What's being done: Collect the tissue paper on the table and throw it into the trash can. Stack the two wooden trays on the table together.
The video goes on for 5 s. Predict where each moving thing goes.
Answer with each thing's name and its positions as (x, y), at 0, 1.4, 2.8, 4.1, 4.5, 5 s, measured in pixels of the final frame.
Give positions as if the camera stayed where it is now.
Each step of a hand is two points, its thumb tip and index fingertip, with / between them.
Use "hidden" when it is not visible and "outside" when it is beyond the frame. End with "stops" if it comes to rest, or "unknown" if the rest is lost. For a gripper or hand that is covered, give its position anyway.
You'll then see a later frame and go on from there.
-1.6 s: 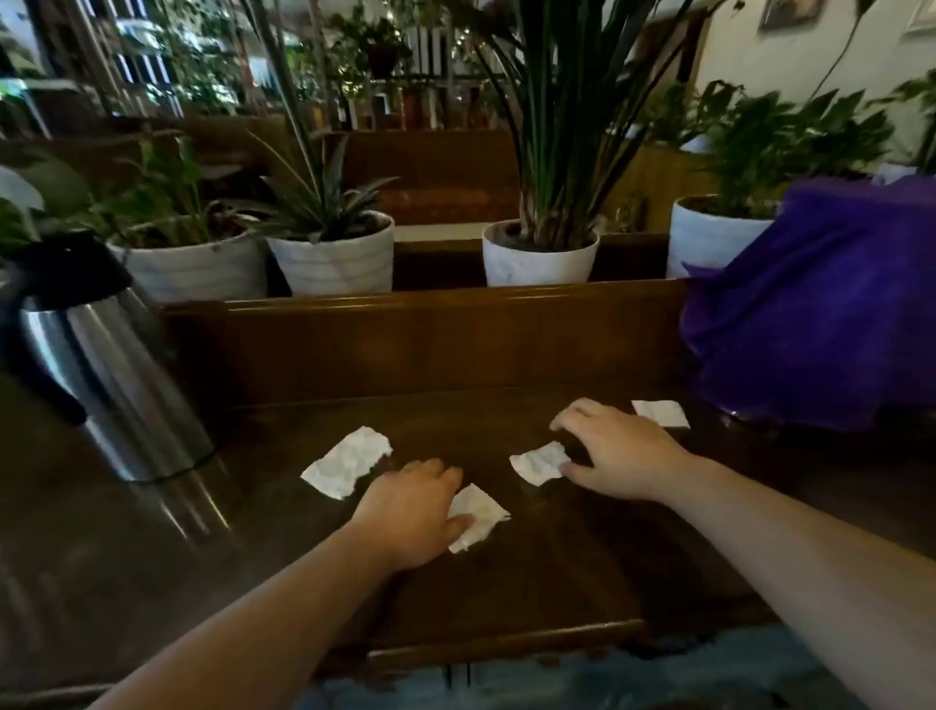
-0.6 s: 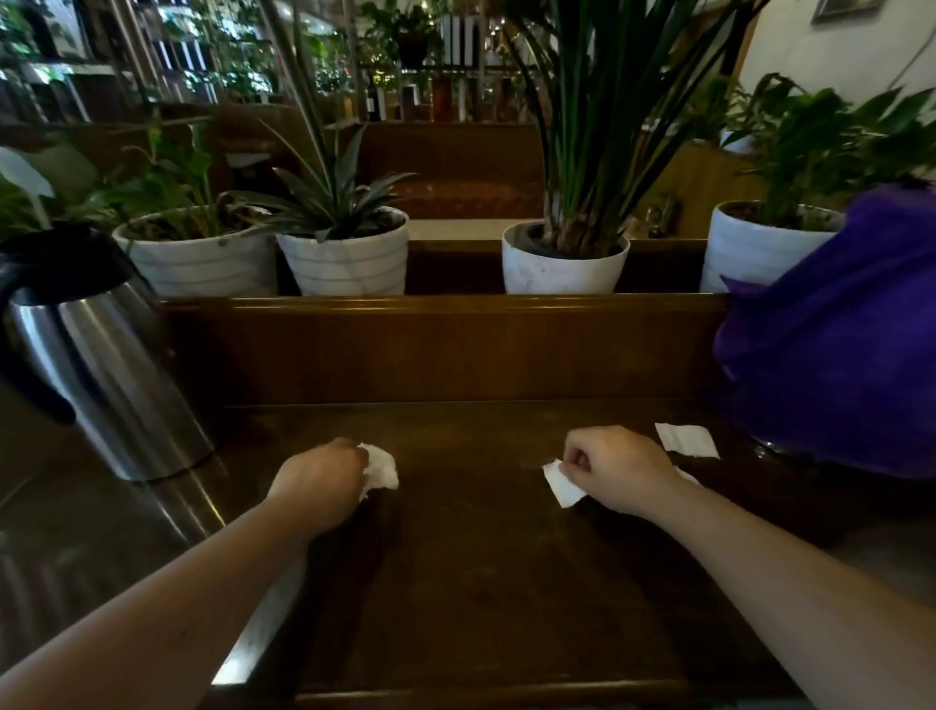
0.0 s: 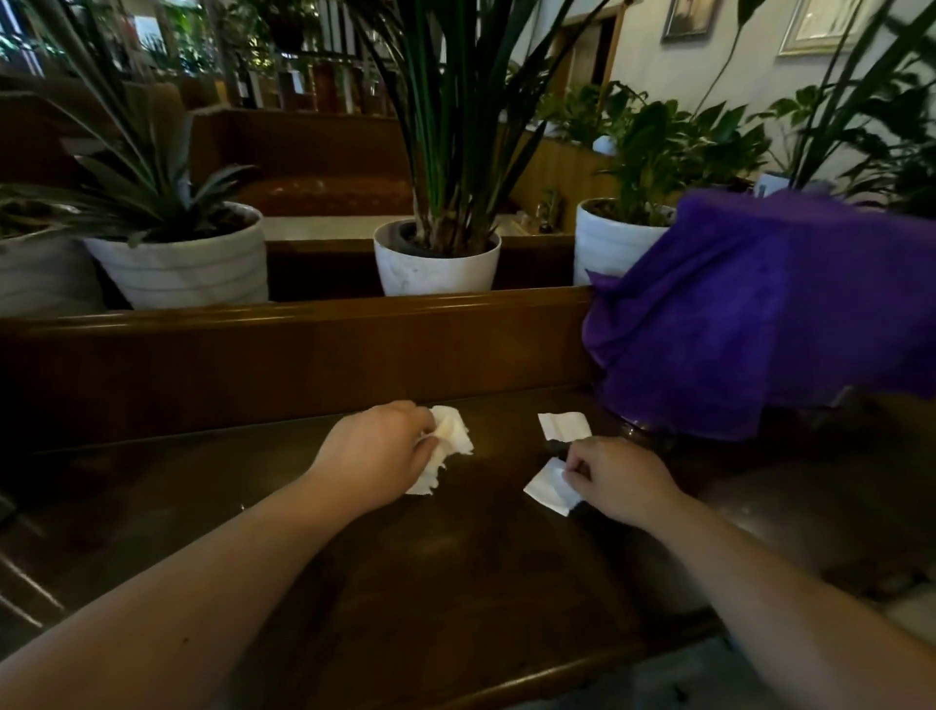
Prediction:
crumpled white tissue: (443, 444) (544, 445) outside hidden hidden hidden
folded white tissue: (565, 426) (607, 442) outside hidden hidden hidden
left hand: (441, 429)/(442, 420) (535, 435)/(528, 430) outside outside outside unknown
right hand: (563, 468)/(567, 472) (595, 443)/(599, 442) outside outside outside unknown

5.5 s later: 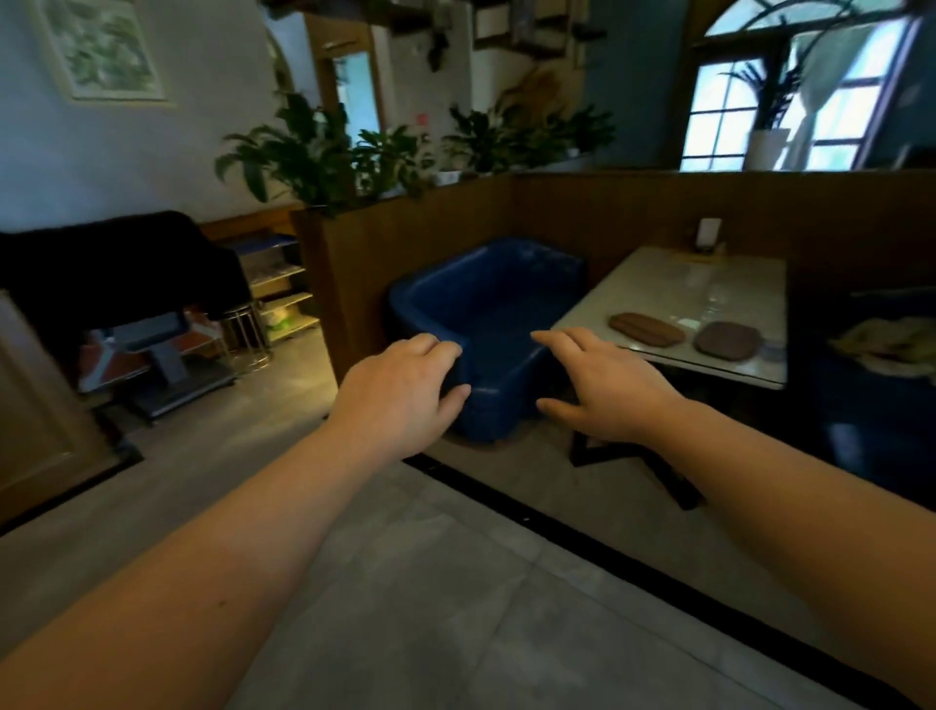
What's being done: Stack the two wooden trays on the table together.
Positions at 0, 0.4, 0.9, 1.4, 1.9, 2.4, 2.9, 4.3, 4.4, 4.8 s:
wooden tray with dark stripe: (645, 329) (645, 329) (645, 329) (645, 329) (645, 329) (652, 330) (647, 359) (727, 372) stops
left hand: (475, 375)/(467, 329) (656, 325)/(647, 292) (671, 297)/(666, 286) (661, 269)/(661, 259) (662, 271)/(658, 267) (641, 286)/(636, 287) (628, 304)/(621, 308) (699, 334)/(696, 342) (701, 336)/(698, 344) (696, 328)/(690, 333)
right hand: (537, 400)/(534, 323) (736, 363)/(736, 303) (743, 317)/(756, 275) (721, 293)/(735, 269) (707, 292)/(716, 284) (692, 295)/(702, 294) (676, 323)/(686, 330) (760, 317)/(759, 318) (757, 319)/(755, 320) (768, 331)/(774, 331)

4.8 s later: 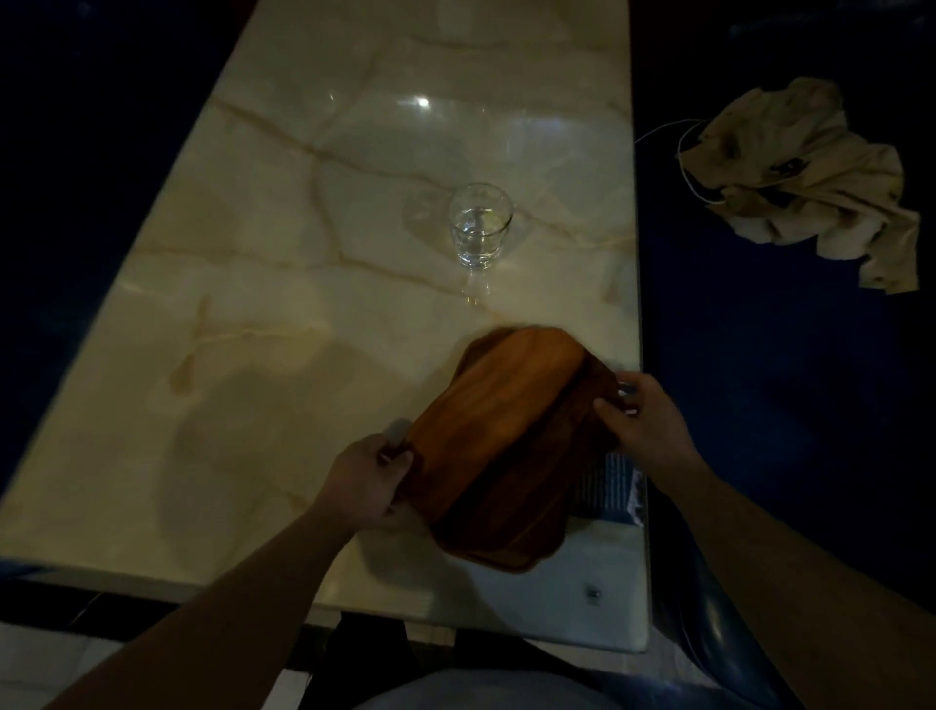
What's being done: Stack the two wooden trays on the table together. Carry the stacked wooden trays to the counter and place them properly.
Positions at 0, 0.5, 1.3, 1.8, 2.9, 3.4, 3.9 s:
wooden tray with dark stripe: (509, 439) (508, 445) (487, 440) (480, 437) outside hidden hidden
plain brown wooden tray: (515, 556) hidden hidden hidden outside hidden hidden
left hand: (411, 449)/(399, 462) (434, 501)/(428, 513) (378, 457)/(379, 444) (388, 475)/(373, 472) outside unknown
right hand: (597, 399)/(609, 381) (590, 370)/(588, 355) (587, 391)/(585, 393) (579, 386)/(582, 386) outside unknown

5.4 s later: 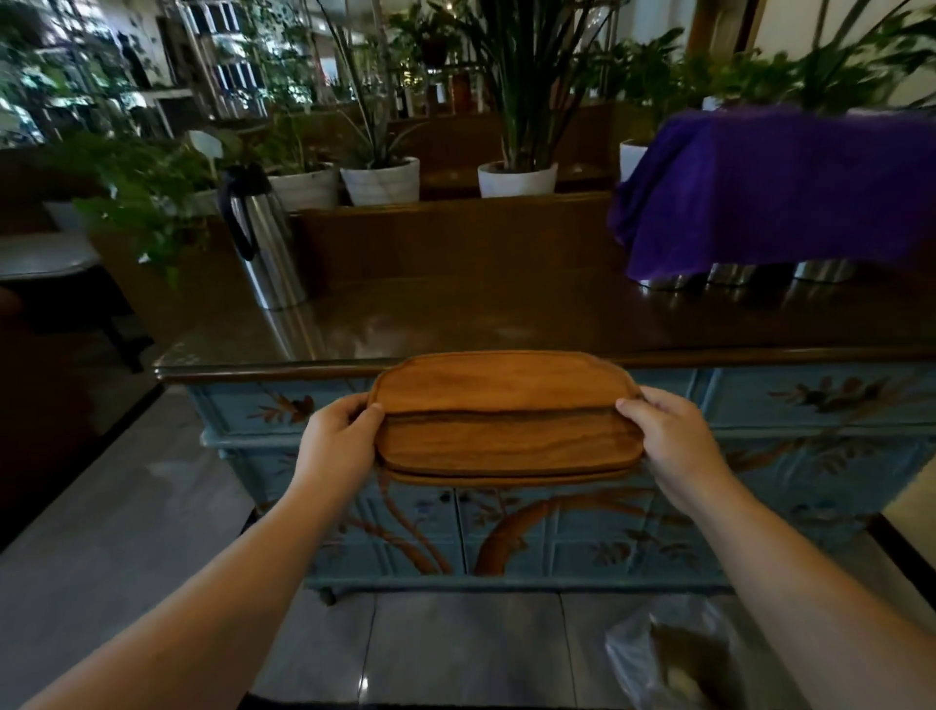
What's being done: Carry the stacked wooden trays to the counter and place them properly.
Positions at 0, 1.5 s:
wooden tray with dark stripe: (506, 413) (474, 286)
plain brown wooden tray: (506, 479) (472, 317)
left hand: (379, 397)/(394, 393) (412, 283)/(410, 283)
right hand: (617, 396)/(595, 405) (528, 275)/(526, 277)

